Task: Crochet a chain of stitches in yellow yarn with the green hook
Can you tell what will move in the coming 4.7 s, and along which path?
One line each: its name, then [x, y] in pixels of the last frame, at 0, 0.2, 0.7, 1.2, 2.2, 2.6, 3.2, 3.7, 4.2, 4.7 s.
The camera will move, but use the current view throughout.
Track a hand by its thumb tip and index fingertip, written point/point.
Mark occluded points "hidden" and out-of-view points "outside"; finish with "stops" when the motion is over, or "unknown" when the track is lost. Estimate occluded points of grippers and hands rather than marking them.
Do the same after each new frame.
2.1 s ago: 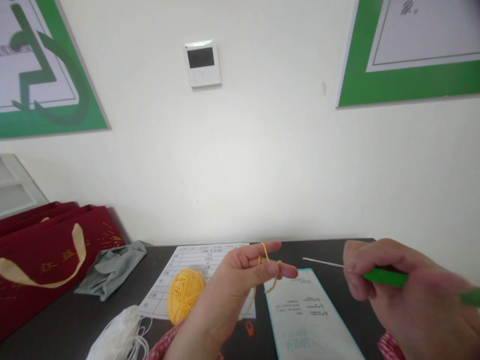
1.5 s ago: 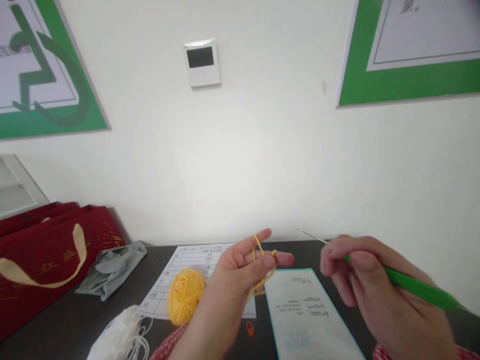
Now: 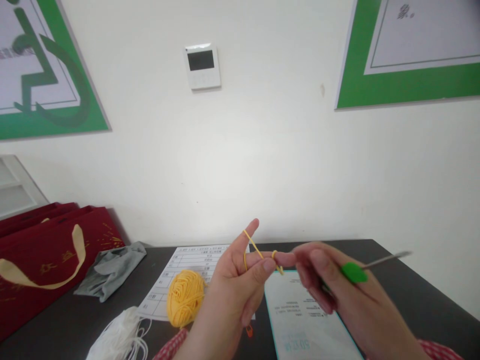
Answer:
green crochet hook: [351, 272] [322, 282] [325, 271] [384, 318] [373, 294] [369, 285] [330, 259] [315, 276] [314, 299] [317, 297]
yellow yarn working end: [273, 258] [277, 262] [278, 265] [284, 274] [295, 304] [300, 314] [286, 282] [283, 302] [281, 305] [285, 308]
left hand: [278, 249]/[258, 220] [278, 250]/[257, 220] [283, 259]/[259, 224] [290, 268]/[265, 234] [303, 308]/[300, 254] [300, 294]/[320, 275] [285, 264]/[296, 238] [282, 293]/[293, 258] [280, 296]/[266, 263] [292, 307]/[289, 281]
right hand: [310, 250]/[298, 275] [270, 277]/[268, 282] [281, 262]/[290, 273] [353, 315]/[340, 312] outside/[329, 343] [344, 272]/[334, 311] [320, 240]/[311, 273] [302, 252]/[303, 292] [302, 279]/[292, 302] [300, 277]/[293, 298]

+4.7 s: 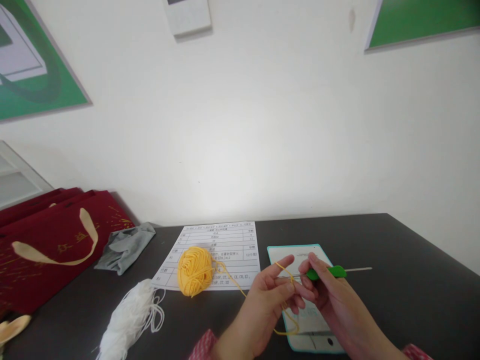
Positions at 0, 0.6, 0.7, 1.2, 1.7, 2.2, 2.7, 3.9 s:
green crochet hook: [327, 273] [327, 272] [326, 273] [325, 272] [334, 286] [316, 316] [368, 340] [341, 281]
yellow yarn working end: [292, 282] [290, 282] [289, 282] [290, 280] [289, 281] [291, 292] [293, 300] [282, 281]
left hand: [300, 282]/[295, 256] [300, 284]/[280, 249] [299, 284]/[280, 249] [294, 279]/[279, 247] [290, 280]/[270, 244] [288, 292]/[295, 258] [292, 300]/[314, 275] [271, 258]/[279, 251]
right hand: [309, 254]/[300, 273] [307, 254]/[301, 273] [307, 253]/[301, 274] [307, 254]/[300, 274] [311, 267]/[303, 290] [306, 331]/[294, 318] [346, 338]/[324, 334] [320, 261]/[315, 299]

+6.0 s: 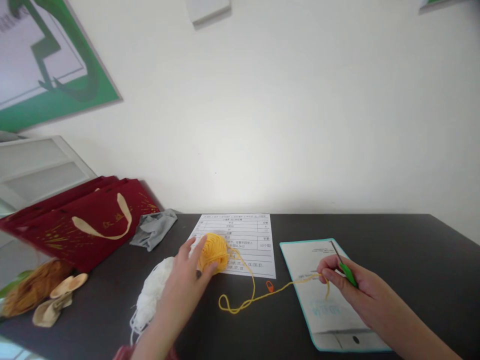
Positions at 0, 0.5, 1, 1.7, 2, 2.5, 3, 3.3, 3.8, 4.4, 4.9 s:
green crochet hook: [347, 272] [342, 284] [355, 290] [335, 284] [328, 292] [333, 282] [330, 285] [332, 283] [338, 279] [337, 287] [351, 285]
yellow yarn ball: [212, 254] [166, 237] [158, 259] stops
yellow yarn working end: [321, 276] [317, 288] [329, 298] [311, 286] [295, 270] [309, 285] [293, 279] [297, 277] [302, 280] [300, 280] [304, 280]
left hand: [212, 261]/[209, 242] [178, 238]/[174, 229] [319, 303]/[331, 263] [300, 270]/[309, 266] [299, 266]/[306, 257] [309, 277]/[310, 269] [294, 261]/[299, 256] [300, 264]/[302, 258] [302, 268]/[295, 257] [298, 264]/[302, 259] [312, 280]/[312, 274]
right hand: [319, 270]/[326, 284] [310, 283]/[313, 290] [316, 288]/[314, 294] [307, 279]/[315, 299] [302, 282]/[314, 299] [309, 275]/[315, 288] [295, 290]/[292, 291] [297, 286]/[304, 293] [308, 280]/[308, 285] [302, 287]/[305, 306] [309, 273]/[315, 292]

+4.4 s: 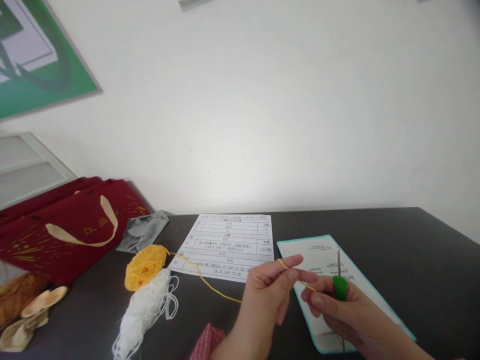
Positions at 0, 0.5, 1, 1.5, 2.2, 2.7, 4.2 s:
green crochet hook: [341, 288] [355, 285] [420, 320] [411, 328] [414, 344] [375, 350] [328, 316]
yellow yarn working end: [301, 282] [305, 281] [292, 276] [307, 292] [307, 297] [308, 306] [301, 291]
left hand: [300, 266]/[303, 259] [315, 281]/[313, 274] [300, 268]/[299, 261] [317, 292]/[315, 279] [316, 299]/[321, 285] [317, 304]/[321, 290] [310, 300]/[321, 281]
right hand: [304, 290]/[308, 309] [311, 274]/[318, 294] [408, 297]/[341, 306] [352, 311]/[359, 321] [371, 354]/[353, 331] outside/[347, 356] [330, 343]/[328, 337]

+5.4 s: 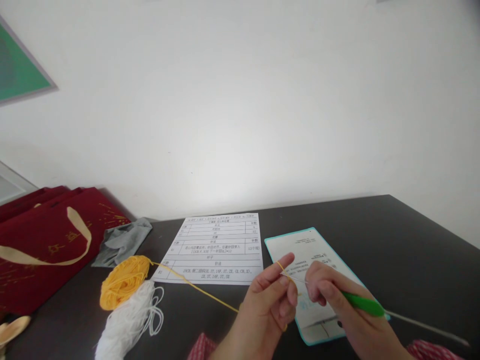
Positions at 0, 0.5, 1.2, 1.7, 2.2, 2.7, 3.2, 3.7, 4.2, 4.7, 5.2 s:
green crochet hook: [360, 303] [308, 308] [379, 341] [359, 277] [359, 276] [381, 318] [320, 319] [403, 324] [357, 277] [323, 331] [397, 343]
yellow yarn working end: [288, 279] [290, 287] [294, 302] [297, 305] [292, 300] [294, 298] [297, 294] [308, 314] [293, 288] [294, 289] [299, 303]
left hand: [293, 277]/[294, 256] [290, 285]/[302, 265] [294, 301]/[318, 293] [295, 306]/[323, 298] [293, 301]/[316, 288] [293, 295]/[299, 259] [294, 287]/[298, 256] [310, 317]/[328, 296] [297, 289]/[302, 261] [294, 288]/[302, 268] [301, 307]/[322, 291]
right hand: [317, 282]/[318, 310] [300, 310]/[297, 318] [351, 320]/[347, 346] [329, 255]/[335, 309] [328, 252]/[329, 300] [333, 293]/[336, 330] [312, 335]/[307, 334] [350, 307]/[359, 347] [333, 256]/[330, 303] [297, 312]/[301, 320] [351, 307]/[343, 337]

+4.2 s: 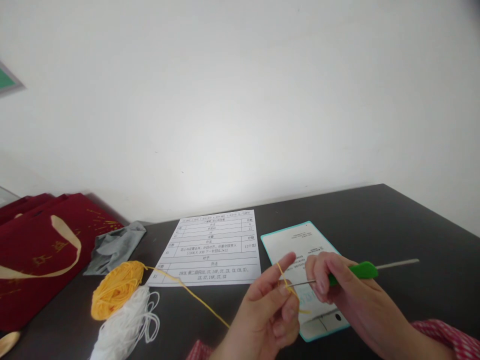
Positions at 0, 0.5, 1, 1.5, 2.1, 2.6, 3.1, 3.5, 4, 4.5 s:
green crochet hook: [353, 273] [320, 330] [395, 342] [374, 289] [349, 286] [337, 261] [322, 322] [380, 306] [348, 266] [322, 341]
yellow yarn working end: [288, 287] [289, 287] [294, 302] [296, 312] [295, 289] [305, 309] [296, 294] [303, 306] [297, 303] [292, 285]
left hand: [292, 288]/[297, 258] [289, 287]/[297, 264] [296, 307]/[318, 289] [290, 313]/[322, 298] [301, 294]/[311, 275] [306, 315]/[316, 265] [294, 292]/[292, 251] [305, 307]/[316, 279] [300, 299]/[315, 281] [292, 283]/[290, 260]
right hand: [327, 253]/[326, 301] [292, 313]/[297, 319] [346, 306]/[339, 336] [336, 266]/[343, 323] [315, 260]/[317, 300] [309, 245]/[330, 292] [311, 337]/[310, 338] [331, 281]/[343, 325] [318, 247]/[332, 296] [294, 302]/[301, 318]

